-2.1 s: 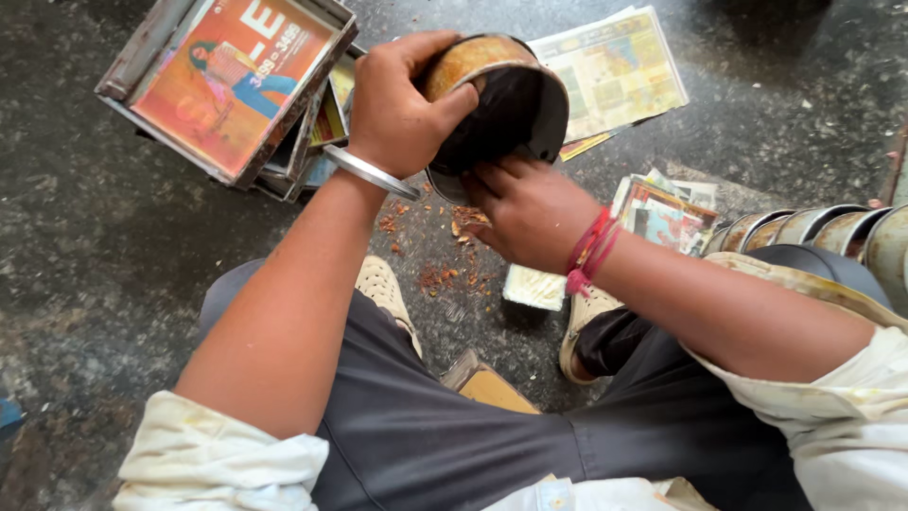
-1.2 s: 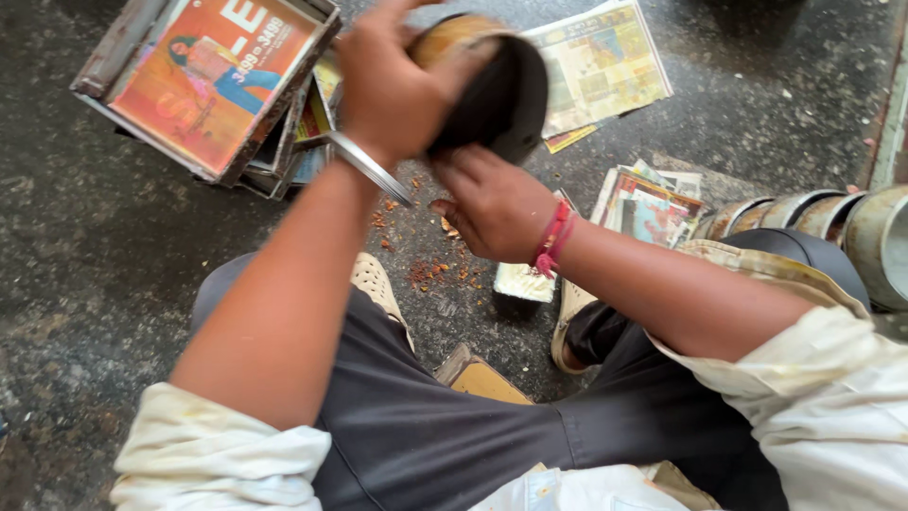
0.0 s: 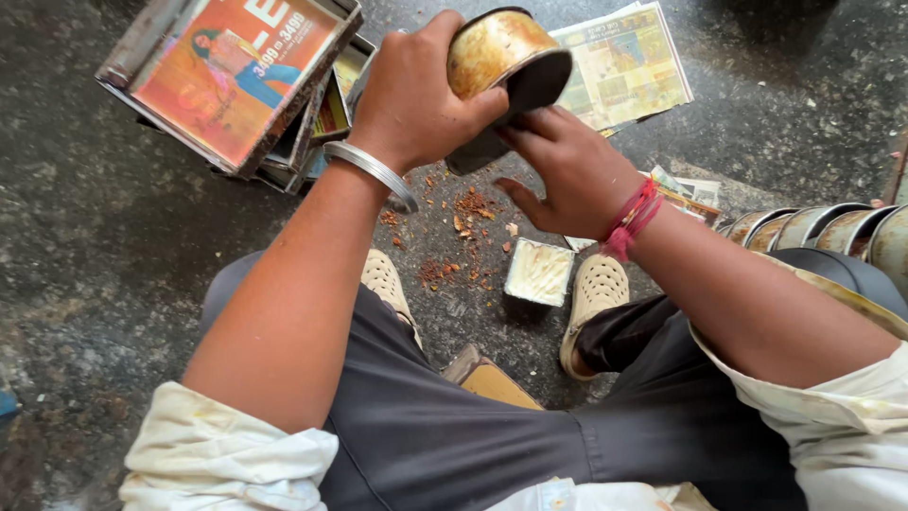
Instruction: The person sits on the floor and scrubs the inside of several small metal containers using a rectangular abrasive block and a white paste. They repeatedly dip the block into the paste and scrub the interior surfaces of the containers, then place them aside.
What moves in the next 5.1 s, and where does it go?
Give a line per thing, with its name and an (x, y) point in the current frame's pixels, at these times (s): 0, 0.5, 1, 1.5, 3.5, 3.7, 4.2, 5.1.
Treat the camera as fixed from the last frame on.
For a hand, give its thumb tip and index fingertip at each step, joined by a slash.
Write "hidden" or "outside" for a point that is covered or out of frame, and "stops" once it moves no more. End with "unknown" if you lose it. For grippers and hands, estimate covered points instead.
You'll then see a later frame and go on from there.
small rusty round tin: (504, 82) (560, 38) (476, 80) (495, 97) hidden hidden hidden (486, 111)
left hand: (499, 89)/(464, 45) (535, 86)/(487, 22) (446, 84)/(437, 20) (490, 83)/(462, 40) unknown
right hand: (499, 186)/(492, 130) (523, 123)/(514, 98) (470, 195)/(460, 160) (465, 199)/(458, 146) (549, 248)/(549, 234) (553, 240)/(540, 223) (549, 249)/(532, 216) (758, 130)/(756, 94)

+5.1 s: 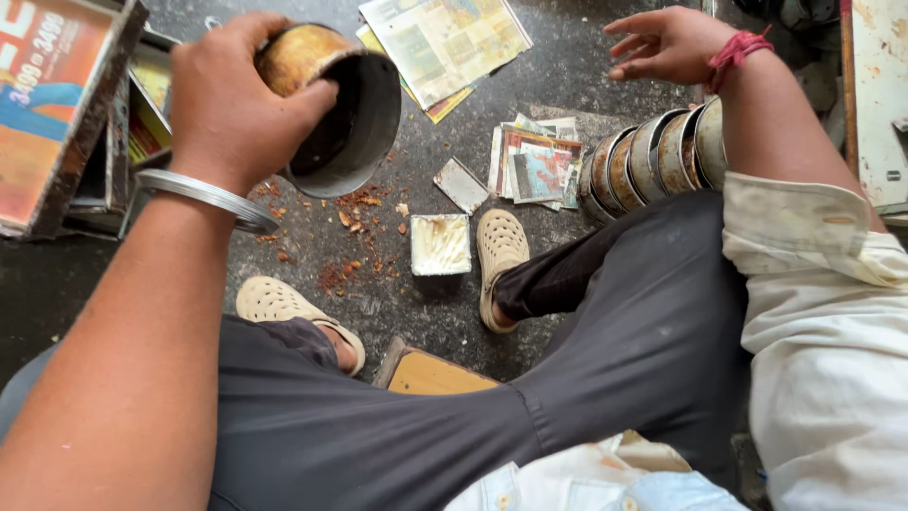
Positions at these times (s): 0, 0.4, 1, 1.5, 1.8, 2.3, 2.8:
small rusty round tin: (332, 108) (372, 111) (363, 89) (362, 103) (394, 116) (380, 98) (372, 92)
small newspaper piece: (541, 175) (541, 175) (539, 142) (520, 83) outside (352, 57) (357, 60)
left hand: (328, 88)/(297, 29) (359, 81)/(344, 62) (366, 81)/(333, 40) (348, 74)/(316, 55) (336, 72)/(326, 83) (330, 58)/(321, 66) (330, 53)/(314, 63)
right hand: (613, 72)/(603, 38) (553, 150)/(562, 145) (524, 182)/(529, 168) (537, 87)/(552, 88) (485, 54)/(491, 44) (404, 130)/(405, 114) (380, 154)/(373, 130)

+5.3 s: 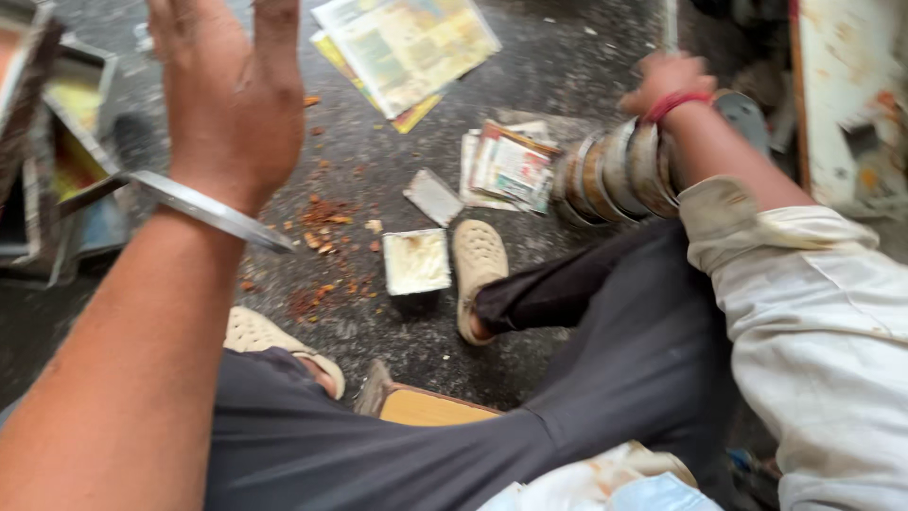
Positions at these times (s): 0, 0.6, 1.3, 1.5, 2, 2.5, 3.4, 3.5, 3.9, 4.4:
large round metal tin: (735, 131) (682, 132) (261, 189) (251, 178) (246, 137) (243, 109) (171, 24) (167, 16) (188, 60) (167, 23)
rectangular metal scraper: (433, 197) (433, 197) (433, 197) (433, 197) (433, 197) (437, 179) outside outside (381, 139) (355, 164)
left hand: outside (319, 27)/outside (211, 80)/outside (221, 87)/outside unknown
right hand: (634, 106)/(657, 79) (674, 104)/(689, 96) (562, 113)/(539, 66) (572, 82)/(565, 31) (488, 76)/(505, 70) (447, 186)/(453, 166) outside outside (414, 104)/(399, 55) (374, 152)/(359, 98)

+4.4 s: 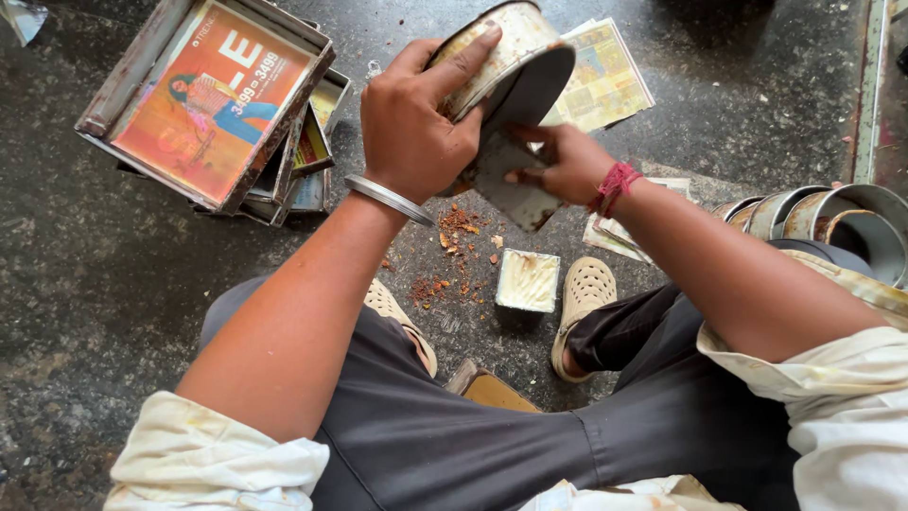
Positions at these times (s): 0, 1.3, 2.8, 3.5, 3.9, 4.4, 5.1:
large round metal tin: (499, 85) (511, 88) (545, 129) (551, 114) (565, 113) (556, 115) (556, 127)
rectangular metal scraper: (516, 179) (499, 206) (527, 151) (563, 85) (561, 98) (528, 140) (508, 131)
left hand: (479, 104)/(498, 26) (486, 105)/(516, 37) (485, 78)/(476, 59) (462, 67)/(484, 28) (476, 66)/(493, 29) (462, 56)/(496, 24) (459, 56)/(500, 43)
right hand: (514, 175)/(513, 131) (500, 197)/(490, 142) (509, 136)/(536, 79) (523, 69)/(553, 18) (529, 70)/(547, 39) (502, 106)/(516, 80) (489, 127)/(500, 94)

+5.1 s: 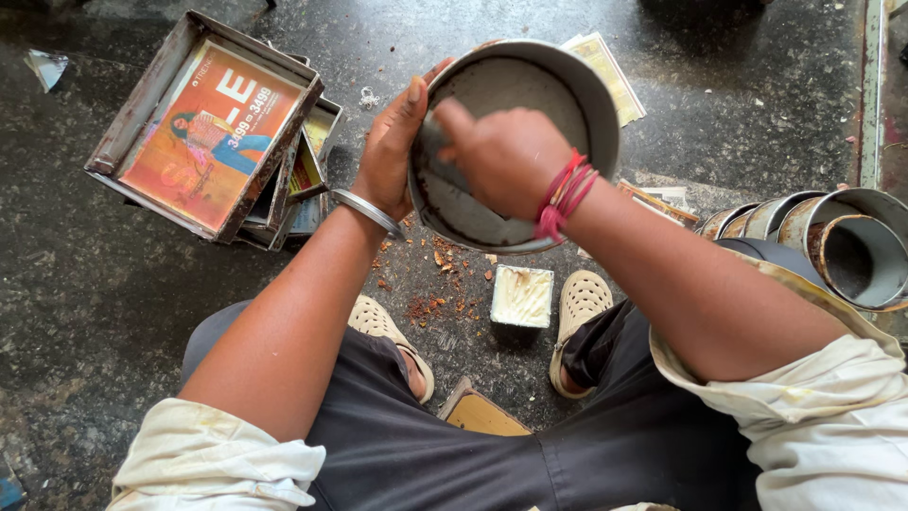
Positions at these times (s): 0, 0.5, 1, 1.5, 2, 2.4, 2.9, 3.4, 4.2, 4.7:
large round metal tin: (514, 142) (509, 177) (509, 153) (498, 180) (488, 145) (484, 157) (474, 146) (481, 154) (449, 127) (428, 119)
rectangular metal scraper: (447, 153) (465, 200) (469, 186) (453, 237) (437, 191) (434, 213) (448, 215) (436, 211) (483, 117) (491, 145)
left hand: (410, 83)/(455, 67) (402, 84)/(475, 99) (433, 111)/(449, 78) (464, 134)/(477, 91) (430, 106)/(441, 58) (438, 116)/(450, 74) (444, 113)/(443, 62) (452, 120)/(452, 73) (415, 123)/(406, 73) (383, 96)/(366, 73)
right hand: (449, 147)/(457, 114) (445, 146)/(452, 116) (454, 139)/(455, 112) (454, 213)/(449, 203) (480, 194)/(458, 173) (480, 207)/(450, 199) (495, 210)/(458, 196) (462, 200)/(433, 192) (509, 124)/(506, 88) (509, 154)/(513, 115)

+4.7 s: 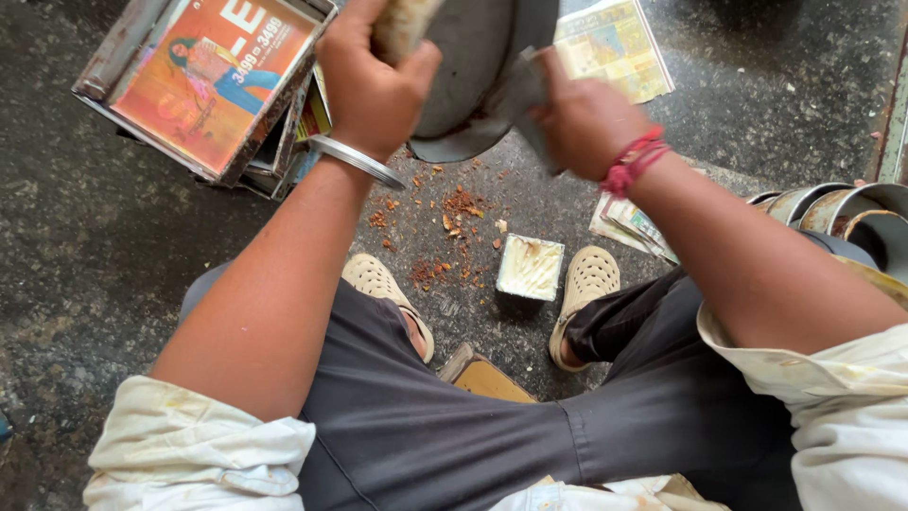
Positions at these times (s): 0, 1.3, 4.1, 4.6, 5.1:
large round metal tin: (468, 68) (447, 17) hidden hidden hidden
rectangular metal scraper: (525, 108) (571, 49) (409, 315) stops
left hand: (421, 36)/(405, 6) (408, 79)/(386, 36) unknown
right hand: (544, 119)/(553, 76) (561, 23)/outside (539, 230)/(525, 200) (545, 291)/(536, 273) (535, 181)/(505, 173)

